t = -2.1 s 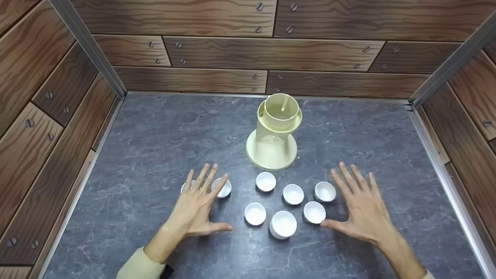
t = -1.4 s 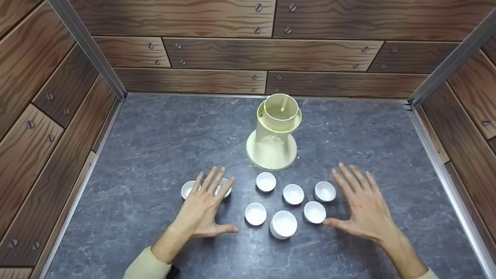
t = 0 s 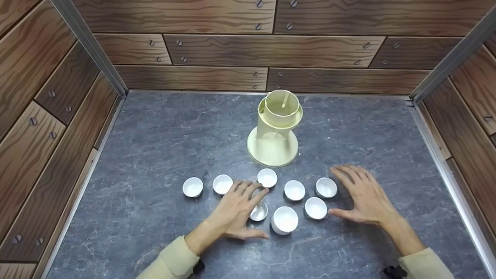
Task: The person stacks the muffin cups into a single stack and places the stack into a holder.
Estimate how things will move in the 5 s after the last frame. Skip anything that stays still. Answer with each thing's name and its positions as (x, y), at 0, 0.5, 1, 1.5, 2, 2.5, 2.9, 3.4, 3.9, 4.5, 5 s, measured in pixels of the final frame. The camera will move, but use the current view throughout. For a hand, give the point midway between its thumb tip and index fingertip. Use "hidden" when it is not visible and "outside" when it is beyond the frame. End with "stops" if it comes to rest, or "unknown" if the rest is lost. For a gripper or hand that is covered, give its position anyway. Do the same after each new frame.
left hand: (275, 213) (283, 218) (289, 218) (289, 221) stops

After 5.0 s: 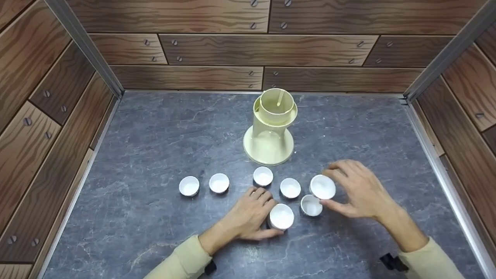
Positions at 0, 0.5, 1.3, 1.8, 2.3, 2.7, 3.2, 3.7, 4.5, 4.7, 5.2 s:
white paper muffin cup: (322, 187) (319, 192) (306, 203) (299, 210) (293, 212) (289, 214) (286, 216) stops
right hand: (326, 189) (322, 195) (309, 205) (302, 212) (296, 213) (292, 215) (289, 216) stops

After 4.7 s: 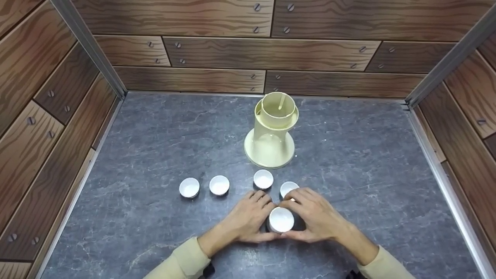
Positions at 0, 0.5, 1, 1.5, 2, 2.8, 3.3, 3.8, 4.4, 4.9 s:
right hand: (285, 221) (286, 221) (295, 218) (306, 210) (309, 208) (313, 210) (314, 212) (315, 211) (319, 209) (320, 207)

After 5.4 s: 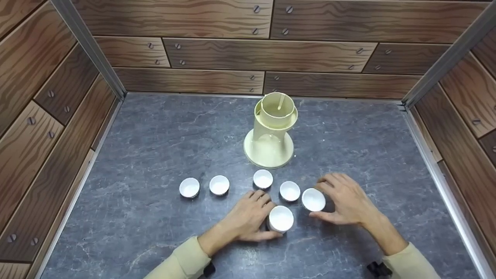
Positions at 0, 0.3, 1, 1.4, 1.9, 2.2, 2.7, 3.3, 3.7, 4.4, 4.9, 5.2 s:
white paper muffin cup: (313, 200) (313, 199) (306, 199) (301, 202) (297, 206) (293, 210) (289, 214) (286, 217) (284, 218) stops
right hand: (317, 203) (317, 202) (310, 202) (305, 204) (301, 209) (297, 213) (293, 217) (290, 220) (288, 220) stops

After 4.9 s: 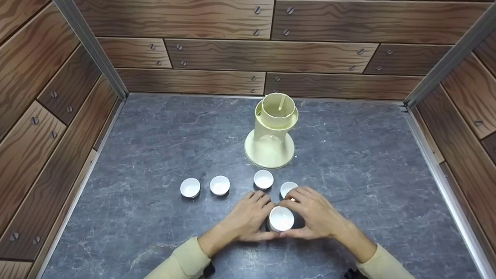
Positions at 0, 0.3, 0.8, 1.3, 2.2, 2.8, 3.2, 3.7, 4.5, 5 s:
right hand: (285, 221) (286, 221) (289, 218) (295, 211) (301, 197) (297, 194) stops

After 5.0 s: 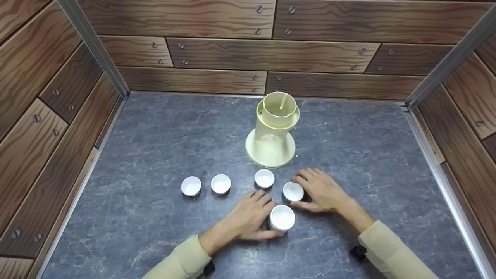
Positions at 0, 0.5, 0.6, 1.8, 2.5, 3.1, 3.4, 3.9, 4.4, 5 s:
white paper muffin cup: (293, 191) (294, 193) (295, 194) (301, 192) (301, 196) (298, 202) (294, 206) (290, 211) (286, 215) (284, 217)
right hand: (296, 193) (298, 195) (298, 195) (304, 196) (303, 199) (300, 205) (297, 209) (293, 213) (290, 217) (289, 219)

